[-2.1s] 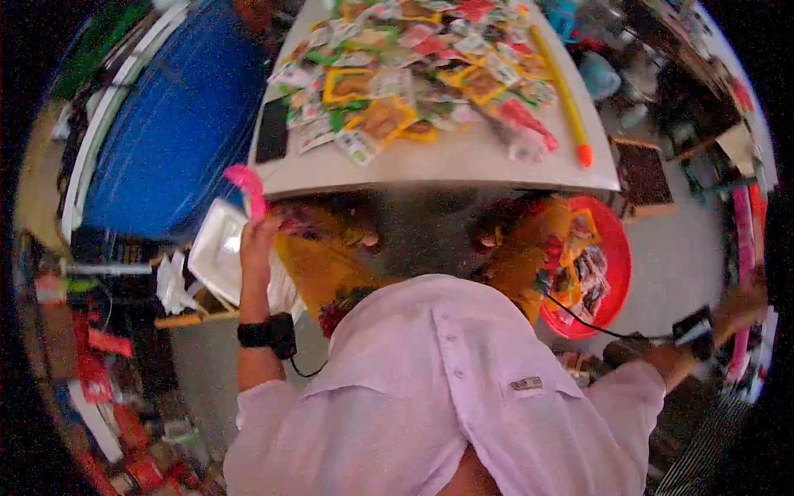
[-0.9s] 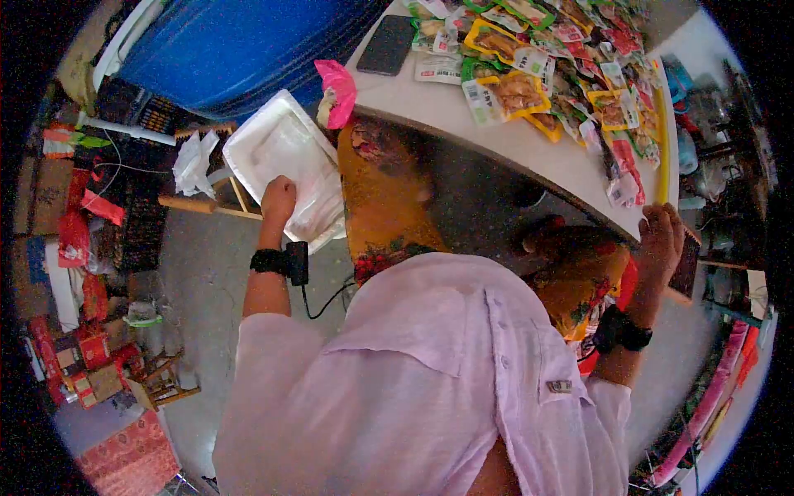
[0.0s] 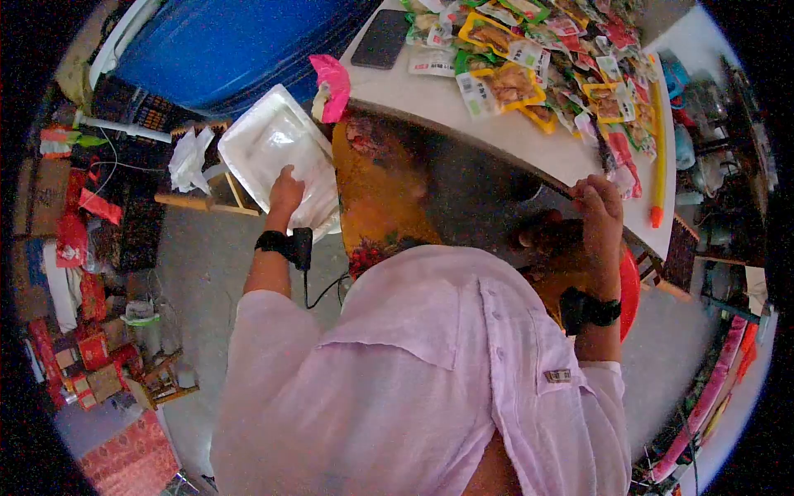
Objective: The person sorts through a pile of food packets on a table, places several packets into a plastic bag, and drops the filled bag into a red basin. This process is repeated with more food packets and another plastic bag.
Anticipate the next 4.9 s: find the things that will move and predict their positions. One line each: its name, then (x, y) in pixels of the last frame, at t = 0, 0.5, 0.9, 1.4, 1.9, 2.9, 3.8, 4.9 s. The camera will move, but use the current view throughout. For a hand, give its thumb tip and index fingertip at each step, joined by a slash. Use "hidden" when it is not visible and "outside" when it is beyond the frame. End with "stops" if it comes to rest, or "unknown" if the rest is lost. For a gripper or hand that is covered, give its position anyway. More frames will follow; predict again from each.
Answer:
clear plastic bag: hidden hidden hidden hidden (293, 177) (289, 173) (289, 84) (469, 61)
left hand: (299, 179)/(294, 175) (296, 185)/(298, 185) (302, 189)/(300, 188) (295, 185)/(293, 186) (291, 173)/(286, 177) (284, 164)/(274, 166) (294, 104)/(289, 108) (465, 85)/(459, 82)
right hand: (588, 187)/(586, 177) (585, 191)/(584, 180) (587, 191)/(584, 182) (585, 192)/(581, 183) (584, 193)/(582, 186) (582, 190)/(581, 180) (584, 177)/(581, 169) (535, 92)/(545, 85)

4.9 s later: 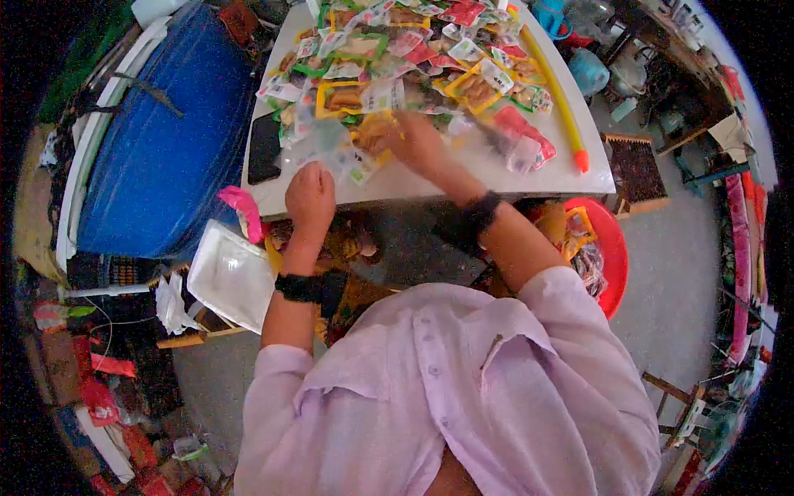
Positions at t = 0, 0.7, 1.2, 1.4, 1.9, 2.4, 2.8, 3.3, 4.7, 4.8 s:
clear plastic bag: (318, 149) (334, 145) (353, 146) (366, 145) (368, 151) (362, 154) (378, 156) (387, 157) (374, 162) (375, 163)
yellow food packet: (370, 143) (400, 171) (444, 152) (404, 168) (398, 175) (428, 187) (451, 174) (420, 164) (357, 161) (358, 162)
yellow food packet: (416, 145) (416, 145) (416, 145) (416, 145) (416, 145) (416, 145) hidden hidden (439, 163) (437, 171)
left hand: (324, 171)/(320, 172) (355, 170)/(351, 169) (370, 170)/(364, 167) (382, 170)/(377, 168) (387, 171)/(381, 167) (381, 177)/(376, 175) (397, 182)/(394, 177) (405, 181)/(402, 168) (390, 181)/(388, 167) (392, 181)/(390, 167)
right hand: (385, 139)/(393, 124) (414, 159)/(413, 155) (468, 183)/(471, 164) (413, 208)/(410, 195) (416, 153)/(418, 143) (458, 191)/(451, 178) (478, 188)/(472, 177) (423, 218)/(431, 207) (466, 183)/(459, 174) (470, 193)/(464, 185)

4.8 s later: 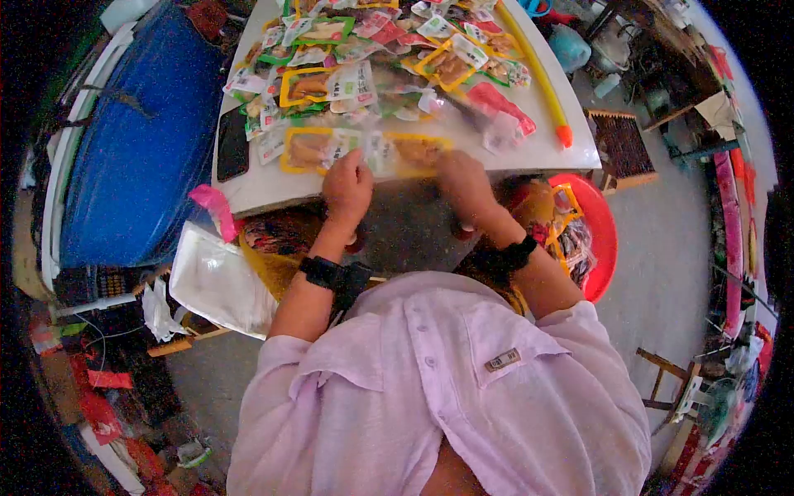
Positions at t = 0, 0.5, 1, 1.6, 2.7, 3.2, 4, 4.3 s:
clear plastic bag: (341, 149) (341, 146) (339, 148) (342, 152) (341, 152) (343, 152) (333, 162) (332, 162)
yellow food packet: (324, 149) (323, 147) (307, 176) stops
yellow food packet: (409, 153) (436, 117) (388, 125) (428, 157) (426, 139) (409, 153) (348, 162) (341, 155)
left hand: (361, 166)/(358, 152) (363, 162)/(358, 149) (387, 168)/(391, 136) (396, 168)/(392, 152) (366, 168)/(361, 169) (364, 167)/(360, 169) (376, 181)/(373, 172) (371, 182)/(368, 172)
right hand: (444, 174)/(438, 166) (473, 141)/(474, 145) (419, 168)/(423, 158) (460, 161)/(453, 146) (445, 151)/(445, 137) (432, 154)/(428, 144) (392, 166)/(391, 162) (383, 154)/(384, 154)

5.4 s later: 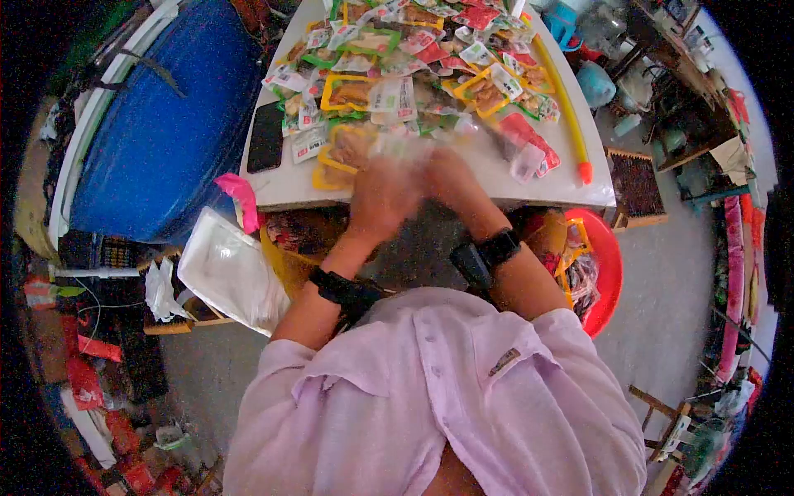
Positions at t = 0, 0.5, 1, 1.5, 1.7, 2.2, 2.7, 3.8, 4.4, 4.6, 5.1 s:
clear plastic bag: (378, 164) (391, 169) (396, 171) (377, 169) (377, 169) (381, 169) (382, 169) (384, 178) (429, 225) (486, 263) (627, 279)
yellow food packet: (340, 176) (340, 176) (340, 176) (340, 176) (340, 176) (340, 176) (340, 176) (351, 183) (416, 236) (491, 256) (657, 303)
yellow food packet: (361, 94) (361, 90) (365, 93) (409, 137) (445, 163) (471, 192) (439, 186) (373, 168) (420, 211) (470, 250) (618, 277)
left hand: (412, 189)/(406, 169) (350, 108)/(352, 95) (350, 99)/(352, 90) (412, 155)/(418, 147) (442, 184)/(438, 173) (410, 191)/(405, 184) (416, 193)/(411, 188) (403, 210)/(407, 190) (383, 192)/(391, 185) (446, 235)/(459, 229) (441, 224)/(448, 220)
right hand: (419, 179)/(420, 171) (443, 160)/(447, 168) (449, 164)/(448, 165) (445, 182)/(444, 153) (468, 189)/(469, 168) (495, 203)/(486, 191) (452, 191)/(442, 185) (439, 194)/(431, 190) (506, 206)/(520, 170) (495, 262)/(498, 248) (636, 284)/(636, 280)

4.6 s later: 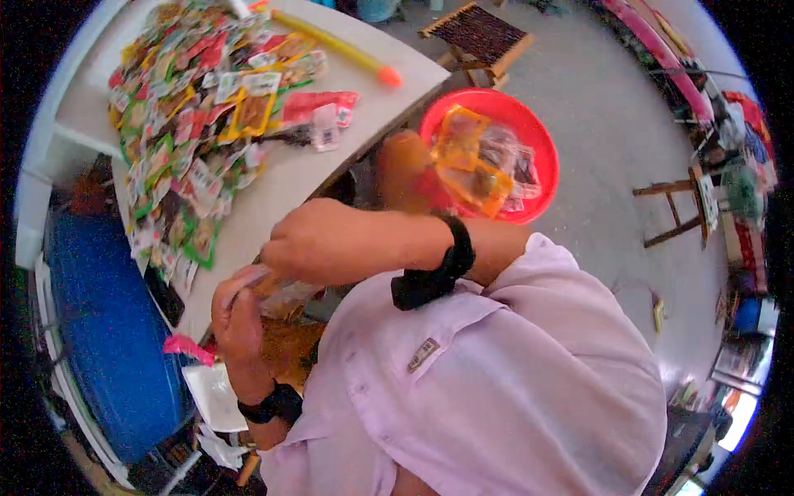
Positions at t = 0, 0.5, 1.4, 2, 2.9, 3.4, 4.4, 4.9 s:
clear plastic bag: (283, 288) (473, 144) (482, 180) (460, 184) stops
yellow food packet: (284, 277) (491, 156) hidden hidden hidden hidden hidden hidden
yellow food packet: (275, 283) (474, 145) (473, 184) hidden hidden hidden hidden hidden
clear plastic bag: hidden hidden hidden (203, 410) (200, 436) (121, 437) (237, 280) (267, 289)
left hand: (247, 291)/(254, 275) (275, 261)/(282, 250) (284, 289)/(284, 284) (238, 386)/(229, 388) (233, 413)/(234, 412) (180, 367)/(178, 365) (249, 263)/(235, 254) (258, 244)/(259, 251)
right hand: (302, 271)/(294, 259) (498, 134)/(494, 130) (493, 172)/(495, 172) (377, 180)/(372, 170) (394, 169)/(392, 158) (338, 181)/(335, 170) (270, 239)/(274, 233) (277, 239)/(287, 236)

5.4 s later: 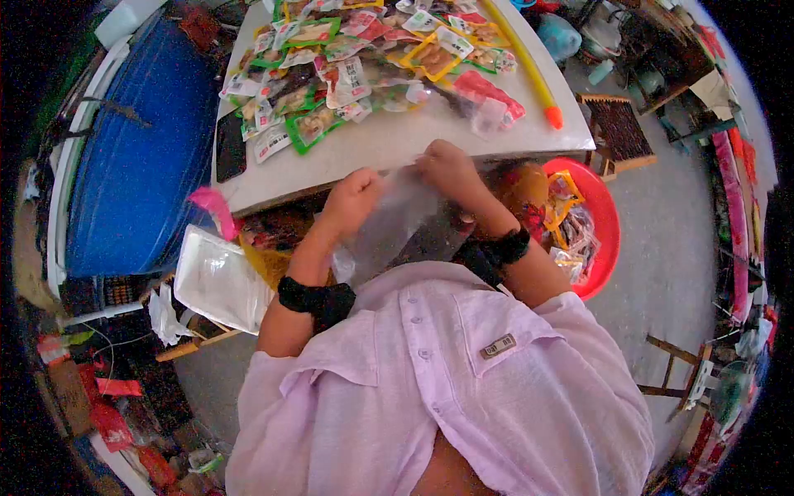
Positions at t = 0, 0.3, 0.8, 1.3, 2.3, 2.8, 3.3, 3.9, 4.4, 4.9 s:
clear plastic bag: (387, 221) (362, 226) (338, 248) (183, 325) (220, 377) stops
clear plastic bag: hidden hidden hidden hidden (233, 285) (243, 218) (364, 198) (371, 198) (361, 181) (326, 129)
left hand: (382, 186)/(377, 196) (277, 196)/(280, 200) (342, 244)/(340, 221) (212, 328)/(206, 324) (232, 290)/(231, 292) (264, 220)/(264, 220) (363, 173)/(361, 175) (364, 176)/(365, 171) (350, 178)/(342, 167) (355, 153)/(350, 152)
right hand: (425, 157)/(434, 161) (477, 136)/(477, 143) (377, 226)/(378, 223) (392, 209)/(385, 206) (400, 205)/(396, 203) (368, 193)/(365, 188) (370, 175)/(373, 175) (376, 187)/(374, 185) (368, 181)/(371, 180) (434, 101)/(440, 95)

